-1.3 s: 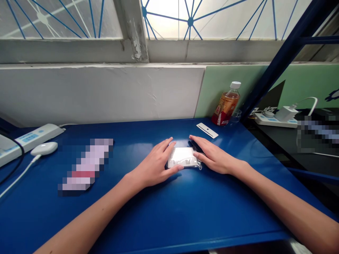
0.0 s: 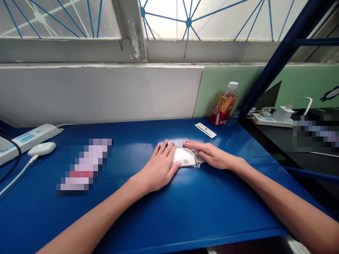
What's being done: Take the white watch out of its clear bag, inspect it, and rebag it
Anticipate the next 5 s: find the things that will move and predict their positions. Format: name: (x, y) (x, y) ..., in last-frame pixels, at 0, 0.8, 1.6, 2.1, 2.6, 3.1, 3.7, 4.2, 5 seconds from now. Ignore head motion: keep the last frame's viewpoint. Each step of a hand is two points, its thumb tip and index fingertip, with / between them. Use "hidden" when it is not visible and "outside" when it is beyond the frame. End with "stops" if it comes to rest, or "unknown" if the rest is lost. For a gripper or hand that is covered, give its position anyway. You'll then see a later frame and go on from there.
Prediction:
white wristwatch: hidden hidden (191, 151) (196, 148) (212, 139) (212, 139) (181, 137) (177, 143) (180, 141)
clear plastic bag with white card and tag: (185, 157) (179, 156) (176, 153) (175, 153) (181, 159) (192, 151) stops
left hand: (181, 163)/(178, 148) (180, 164)/(176, 149) (176, 162)/(171, 145) (176, 161)/(171, 146) (181, 170)/(178, 150) (174, 148)/(176, 141) (186, 141)/(194, 149) (182, 144)/(194, 152) (184, 146)/(194, 154)
right hand: (199, 152)/(183, 146) (190, 162)/(184, 152) (194, 158)/(187, 147) (196, 151)/(192, 146) (210, 124)/(207, 136) (213, 126)/(202, 122) (180, 115)/(165, 116) (177, 119)/(160, 123) (182, 113)/(161, 129)

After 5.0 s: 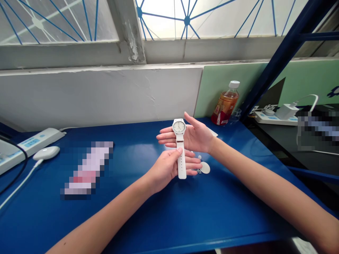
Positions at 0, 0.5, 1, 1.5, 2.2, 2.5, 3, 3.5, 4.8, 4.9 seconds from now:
right hand: (182, 115)/(161, 132) (184, 112)/(163, 133) (184, 112)/(162, 133) (185, 113)/(163, 133) (182, 119)/(162, 131) (180, 120)/(166, 129) (178, 114)/(175, 123) (177, 124)/(165, 124) (185, 112)/(162, 129) (186, 112)/(163, 130)

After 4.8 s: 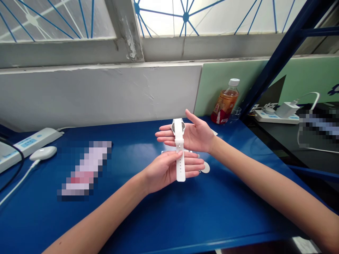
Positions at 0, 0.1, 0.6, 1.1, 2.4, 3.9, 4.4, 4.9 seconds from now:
white wristwatch: (180, 145) (180, 145) (180, 145) (180, 145) (177, 138) (173, 136) (187, 152) (199, 149)
clear plastic bag with white card and tag: (190, 155) (190, 155) (190, 155) (190, 155) (190, 155) (190, 155) (187, 164) (184, 161)
left hand: (187, 152)/(198, 157) (186, 152)/(198, 157) (187, 151)/(197, 155) (184, 151)/(197, 155) (185, 146)/(193, 151) (184, 147)/(185, 147) (181, 158)/(187, 146) (190, 174)/(187, 150)
right hand: (184, 111)/(161, 128) (185, 111)/(161, 129) (186, 110)/(162, 128) (181, 120)/(163, 128) (175, 126)/(164, 128) (179, 114)/(167, 123) (193, 150)/(188, 146) (206, 143)/(200, 142)

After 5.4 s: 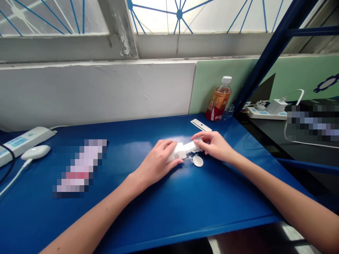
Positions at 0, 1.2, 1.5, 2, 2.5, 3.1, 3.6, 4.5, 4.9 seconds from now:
right hand: (196, 142)/(191, 142) (194, 151)/(190, 150) (194, 151)/(188, 151) (191, 159)/(186, 134) (190, 156)/(182, 144) (189, 158)/(180, 149) (189, 161)/(182, 152) (186, 157)/(180, 150) (182, 172)/(178, 147)

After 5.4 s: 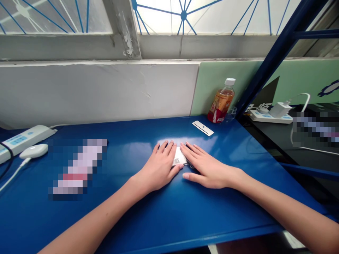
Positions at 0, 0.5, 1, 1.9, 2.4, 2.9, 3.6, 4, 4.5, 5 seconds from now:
clear plastic bag with white card and tag: (179, 157) (182, 156) (181, 156) (190, 166) (187, 161) (186, 160) stops
left hand: (183, 165)/(178, 146) (184, 167)/(181, 147) (181, 167)/(179, 141) (190, 185)/(186, 146) (182, 173)/(175, 136) (183, 179)/(178, 142) (181, 175)/(178, 144) (182, 175)/(178, 144) stops
right hand: (184, 179)/(178, 149) (195, 150)/(183, 146) (198, 150)/(190, 150) (192, 145)/(189, 147) (191, 172)/(186, 141) (193, 179)/(184, 141) (190, 175)/(185, 143) stops

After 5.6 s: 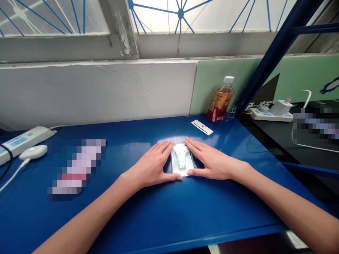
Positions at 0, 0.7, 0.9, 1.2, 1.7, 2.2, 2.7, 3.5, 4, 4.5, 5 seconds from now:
clear plastic bag with white card and tag: (182, 159) (182, 159) (181, 158) (179, 152) (178, 153) (178, 153) (178, 153) (177, 152) (181, 157) stops
left hand: (183, 179)/(177, 145) (182, 178)/(177, 145) (177, 169)/(175, 143) (173, 160)/(173, 146) (174, 169)/(168, 145) (172, 170)/(165, 145) (173, 170)/(167, 144) (173, 163)/(172, 149) (173, 149)/(178, 152) (176, 170)/(173, 144) (174, 172)/(169, 144)
right hand: (189, 176)/(184, 142) (189, 174)/(183, 142) (189, 161)/(183, 144) (189, 157)/(188, 149) (190, 162)/(184, 141) (189, 164)/(186, 140) (189, 166)/(184, 140) (191, 158)/(182, 148) (191, 146)/(190, 145) (191, 147)/(185, 141) (189, 168)/(183, 143)

